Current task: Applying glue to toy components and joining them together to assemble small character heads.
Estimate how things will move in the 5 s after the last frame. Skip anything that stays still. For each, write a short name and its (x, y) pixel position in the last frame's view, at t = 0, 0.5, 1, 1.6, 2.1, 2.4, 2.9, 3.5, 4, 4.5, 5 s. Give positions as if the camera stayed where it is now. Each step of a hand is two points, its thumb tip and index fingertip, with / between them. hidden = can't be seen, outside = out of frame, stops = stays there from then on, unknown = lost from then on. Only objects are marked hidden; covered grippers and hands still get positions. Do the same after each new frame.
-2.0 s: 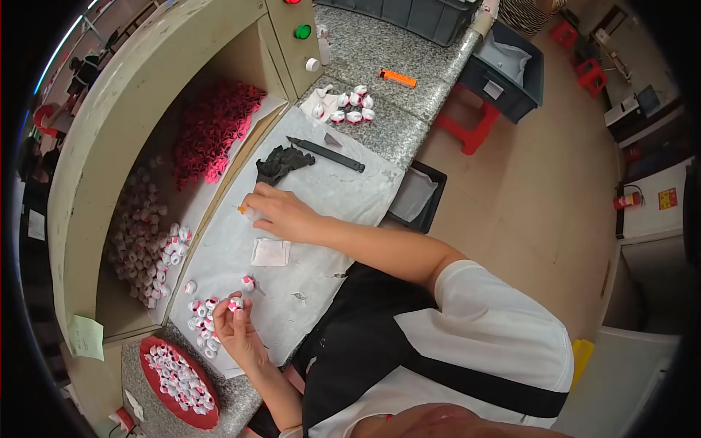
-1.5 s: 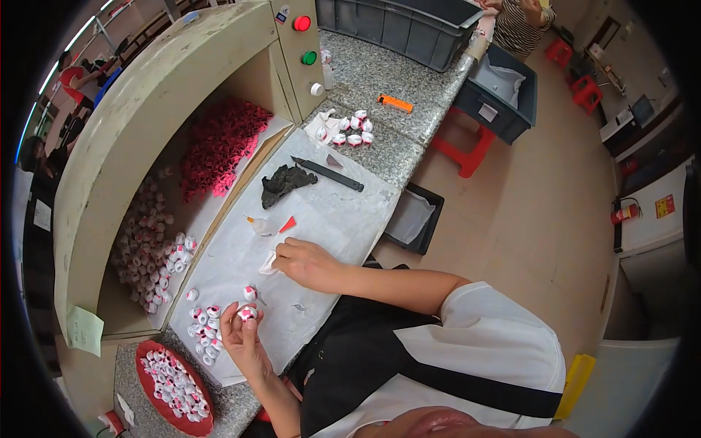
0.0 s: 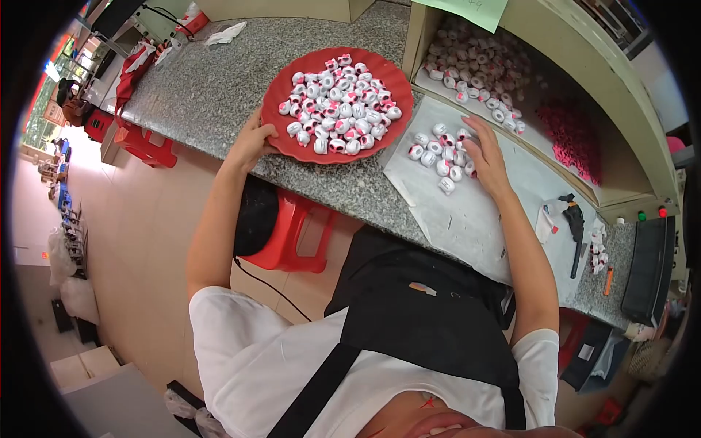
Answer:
red scalloped plate: (337, 106) (267, 263) (326, 257) (354, 243) (342, 243) (355, 264) (285, 296) (299, 225) hidden hidden hidden
small bunch of toy heads with sunglasses: (442, 153) (410, 148) (438, 158) (413, 172) (397, 206) (371, 256) hidden hidden hidden hidden hidden
heap of toy heads with sunglasses: (338, 106) (268, 260) (329, 258) (356, 243) (346, 244) (358, 265) (292, 292) (302, 227) hidden hidden hidden
left hand: (275, 132)/(276, 105) (203, 302)/(196, 267) (267, 287)/(267, 255) (295, 247)/(301, 213) (277, 261)/(282, 223) (288, 292)/(293, 255) (239, 350)/(229, 324) (189, 342)/(208, 288) unknown
right hand: (466, 144)/(467, 120) (402, 154)/(390, 122) (419, 178)/(422, 153) (413, 203)/(406, 178) (425, 200)/(422, 179) (354, 314)/(346, 303) (366, 320)/(357, 295) (473, 337)/(417, 255) (520, 278)/(493, 241) (538, 199)/(515, 187) (539, 199)/(518, 188)

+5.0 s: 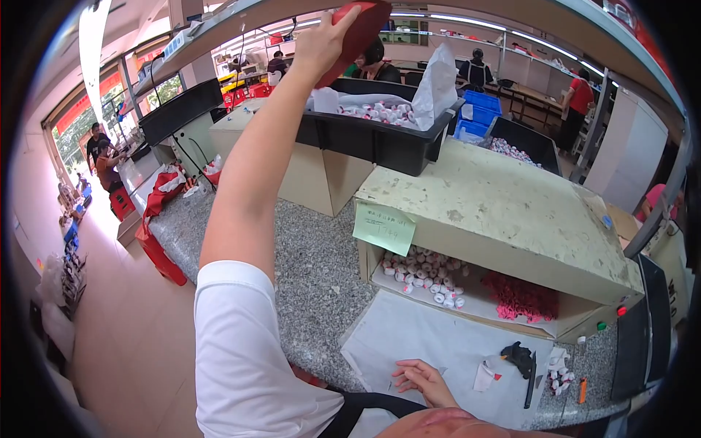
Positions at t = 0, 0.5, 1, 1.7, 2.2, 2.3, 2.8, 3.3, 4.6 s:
red scalloped plate: (353, 38) (250, 180) (307, 270) stops
bunch of white toy heads with pink bows: (425, 275) (425, 275) (425, 275) (449, 278) (444, 268) (450, 269) (454, 268) (442, 275) (443, 273)
left hand: (336, 31)/(355, 8) (210, 207)/(214, 191) (325, 255)/(332, 240) (499, 243)/(499, 238) (486, 255)/(490, 249) (491, 249)/(494, 240) (491, 248)/(494, 242) (470, 274)/(474, 270) (452, 241)/(452, 238)
right hand: (409, 372)/(399, 365) (401, 401)/(393, 393) (460, 381)/(457, 372) (497, 357)/(497, 354) (494, 359)/(493, 356) (494, 360)/(492, 356) (491, 358)/(490, 355) (465, 292)/(477, 280) (459, 255)/(464, 247)

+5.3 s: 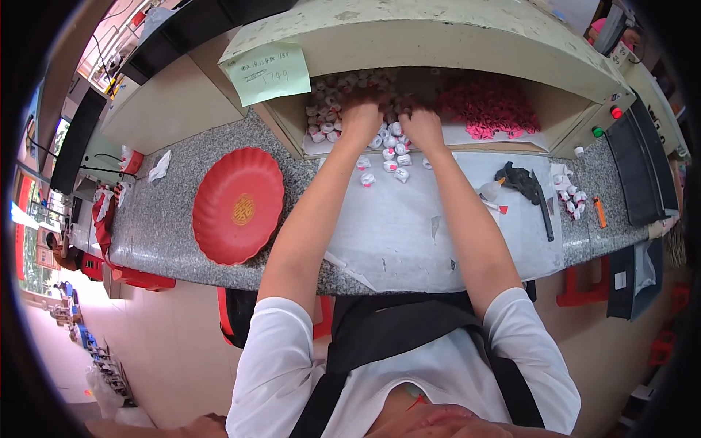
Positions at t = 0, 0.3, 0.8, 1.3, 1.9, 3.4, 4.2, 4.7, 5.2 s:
glue bottle with orange needle tip: (490, 191) (490, 191) (490, 191) (493, 182) (505, 216) (480, 232) (475, 235) (482, 230) (489, 130)
bunch of white toy heads with pink bows: (388, 134) (391, 136) (378, 122) stops
white toy head with pink bow: (427, 163) (427, 163) (427, 163) (451, 164) (429, 199) (429, 203) (429, 207) (433, 201) (421, 202)
left hand: (380, 106)/(384, 101) (384, 102)/(387, 95) (446, 146)/(452, 130) (454, 171)/(458, 159) (428, 203)/(423, 181) (429, 209)/(426, 188) (430, 213)/(428, 192) (434, 209)/(432, 189) (421, 207)/(417, 187)
right hand: (405, 113)/(405, 107) (426, 126)/(418, 113) (503, 194)/(510, 180) (494, 187)/(503, 170) (492, 205)/(505, 189) (455, 228)/(482, 204) (453, 225)/(479, 212) (460, 218)/(485, 206) (472, 133)/(474, 119)

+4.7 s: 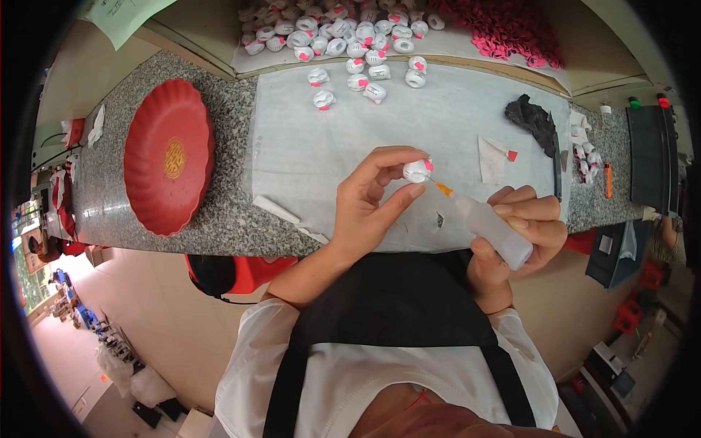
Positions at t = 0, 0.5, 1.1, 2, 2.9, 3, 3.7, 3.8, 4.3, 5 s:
glue bottle with orange needle tip: (493, 230) (506, 55) (469, 21) (474, 162) (469, 203) (468, 204) (461, 210) (461, 207) (458, 206) (462, 211)
white toy head with pink bow: (417, 170) (394, 171) (404, 171) (422, 177) (406, 193) (406, 194) (411, 208) (411, 203) (409, 201) (406, 207)
tiny pink toy sunglasses: hidden hidden hidden (441, 152) (402, 207) (402, 209) (406, 224) (406, 219) (401, 215) hidden
left hand: (419, 190)/(418, 156) (396, 190)/(389, 152) (407, 192)/(407, 154) (421, 193)/(402, 152) (405, 208)/(406, 179) (407, 210)/(406, 180) (400, 221)/(411, 194) (401, 217)/(410, 192) (402, 213)/(406, 186) (400, 218)/(401, 191)
right hand: (471, 247)/(518, 224) (488, 58)/(492, 37) (455, 29)/(464, 14) (446, 155)/(444, 149) (425, 200)/(435, 188) (424, 201)/(436, 186) (419, 217)/(422, 190) (419, 214)/(422, 185) (419, 210)/(418, 181) (417, 216)/(415, 188)

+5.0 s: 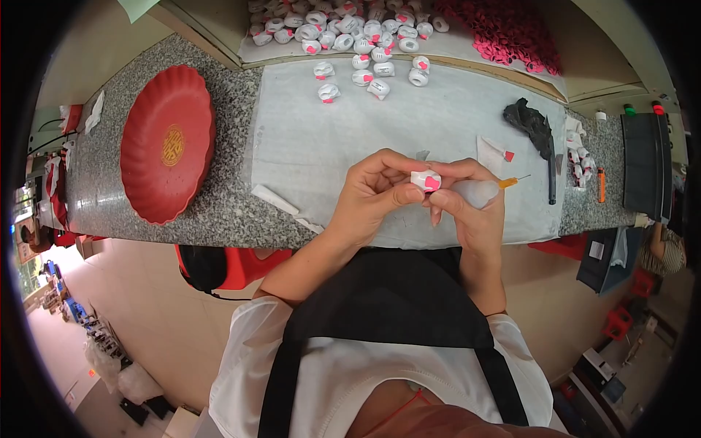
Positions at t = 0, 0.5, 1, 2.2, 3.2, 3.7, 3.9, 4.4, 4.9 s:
glue bottle with orange needle tip: (478, 192) (483, 200) (485, 190) (505, 232) (487, 233) (482, 235) (479, 237) (483, 233) (468, 236)
white toy head with pink bow: (426, 181) (351, 161) (206, 102) stops
white toy head with pink bow: (329, 93) (329, 93) (329, 93) (419, 154) (417, 159) (417, 159) (417, 159) (417, 159) (416, 165)
left hand: (418, 194)/(420, 168) (343, 174)/(325, 146) (242, 127)/(241, 113) (417, 174)/(415, 128) (413, 178)/(410, 136) unknown
right hand: (434, 194)/(433, 167) (443, 192)/(445, 151) (452, 185)/(454, 151) (480, 256)/(532, 225) (459, 248)/(508, 231) (455, 249)/(504, 232) (451, 250)/(501, 233) (458, 247)/(507, 230) (442, 251)/(491, 231)

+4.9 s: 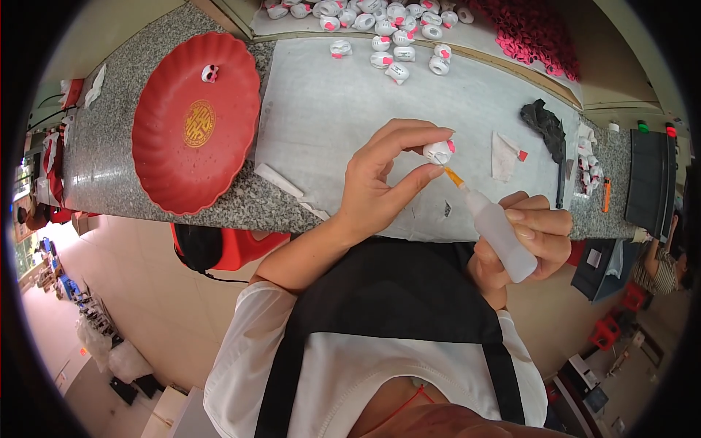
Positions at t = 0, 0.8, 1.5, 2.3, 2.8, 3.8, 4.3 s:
glue bottle with orange needle tip: (501, 233) (551, 107) (528, 68) (532, 173) (505, 170) (503, 179) (497, 177)
white toy head with pink bow: (439, 151) (427, 128) (410, 132) (438, 141) (444, 149) (456, 168) (454, 165)
tiny pink toy sunglasses: hidden hidden hidden (482, 161) (448, 160) (450, 178) (450, 176)
left hand: (438, 171)/(445, 134) (431, 152)/(427, 106) (411, 156)/(408, 111) (434, 161)/(437, 121) (438, 164)/(446, 135) (443, 185)/(458, 152) (442, 183)/(453, 152)
right hand: (471, 247)/(524, 230) (538, 112)/(551, 82) (512, 65)/(514, 62) (492, 162)/(500, 159) (461, 165)/(469, 159) (459, 181)/(464, 152) (456, 179)/(460, 150)

